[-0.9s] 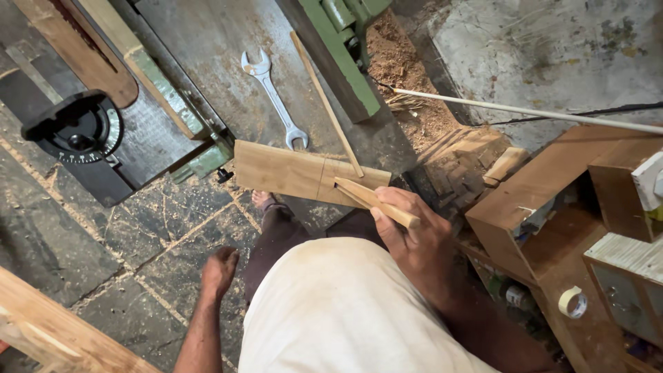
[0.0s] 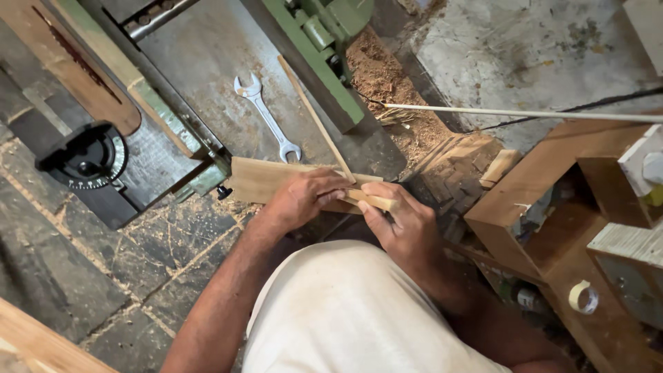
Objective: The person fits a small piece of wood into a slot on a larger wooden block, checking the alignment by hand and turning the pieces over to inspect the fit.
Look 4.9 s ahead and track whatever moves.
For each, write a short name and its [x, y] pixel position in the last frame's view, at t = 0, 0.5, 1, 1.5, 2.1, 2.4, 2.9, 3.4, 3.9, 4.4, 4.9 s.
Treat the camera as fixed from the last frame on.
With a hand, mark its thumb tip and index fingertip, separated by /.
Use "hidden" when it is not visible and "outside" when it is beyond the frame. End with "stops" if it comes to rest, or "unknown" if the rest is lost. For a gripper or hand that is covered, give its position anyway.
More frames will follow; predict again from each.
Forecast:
narrow flat wooden slat: [370, 199] [369, 196] [369, 192] [368, 193] [367, 194] [368, 193] [419, 194] [358, 206] [346, 204] [329, 202] [335, 203]
left hand: [344, 193]/[350, 181] [345, 195]/[348, 185] [345, 194]/[348, 183] [344, 195]/[346, 184] [345, 195]/[347, 184] [345, 195]/[346, 185] [324, 198]/[323, 178] [301, 197]/[305, 177] [280, 191]/[277, 183] [272, 182]/[272, 180] [276, 180]/[274, 181]
right hand: [363, 204]/[371, 187] [361, 203]/[368, 182] [362, 200]/[371, 176] [361, 200]/[370, 178] [361, 199]/[370, 179] [364, 198]/[372, 180] [451, 201]/[445, 188] [396, 215]/[394, 205] [421, 220]/[423, 212] [401, 223]/[404, 217] [402, 224]/[404, 218]

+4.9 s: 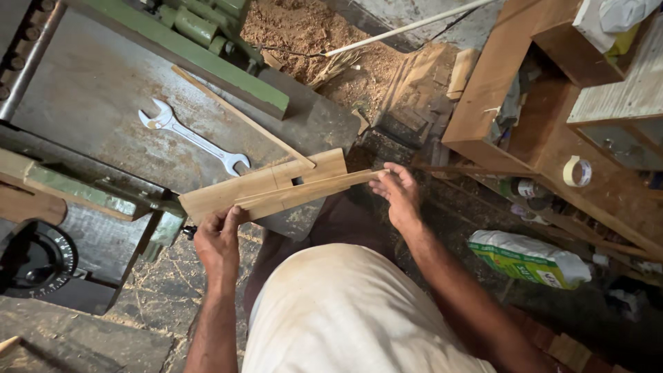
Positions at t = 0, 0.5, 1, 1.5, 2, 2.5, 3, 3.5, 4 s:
narrow flat wooden slat: [308, 193] [303, 193] [290, 197] [286, 195] [281, 198] [287, 195] stops
left hand: [235, 208]/[235, 207] [234, 213]/[235, 212] [212, 219]/[216, 216] [207, 221]/[211, 217] [203, 222]/[208, 221] [210, 218]/[215, 218] [210, 219]/[214, 218] [208, 216]/[212, 218] [209, 213]/[212, 215]
right hand: [384, 174]/[385, 165] [381, 172]/[382, 164] [365, 172]/[365, 162] stops

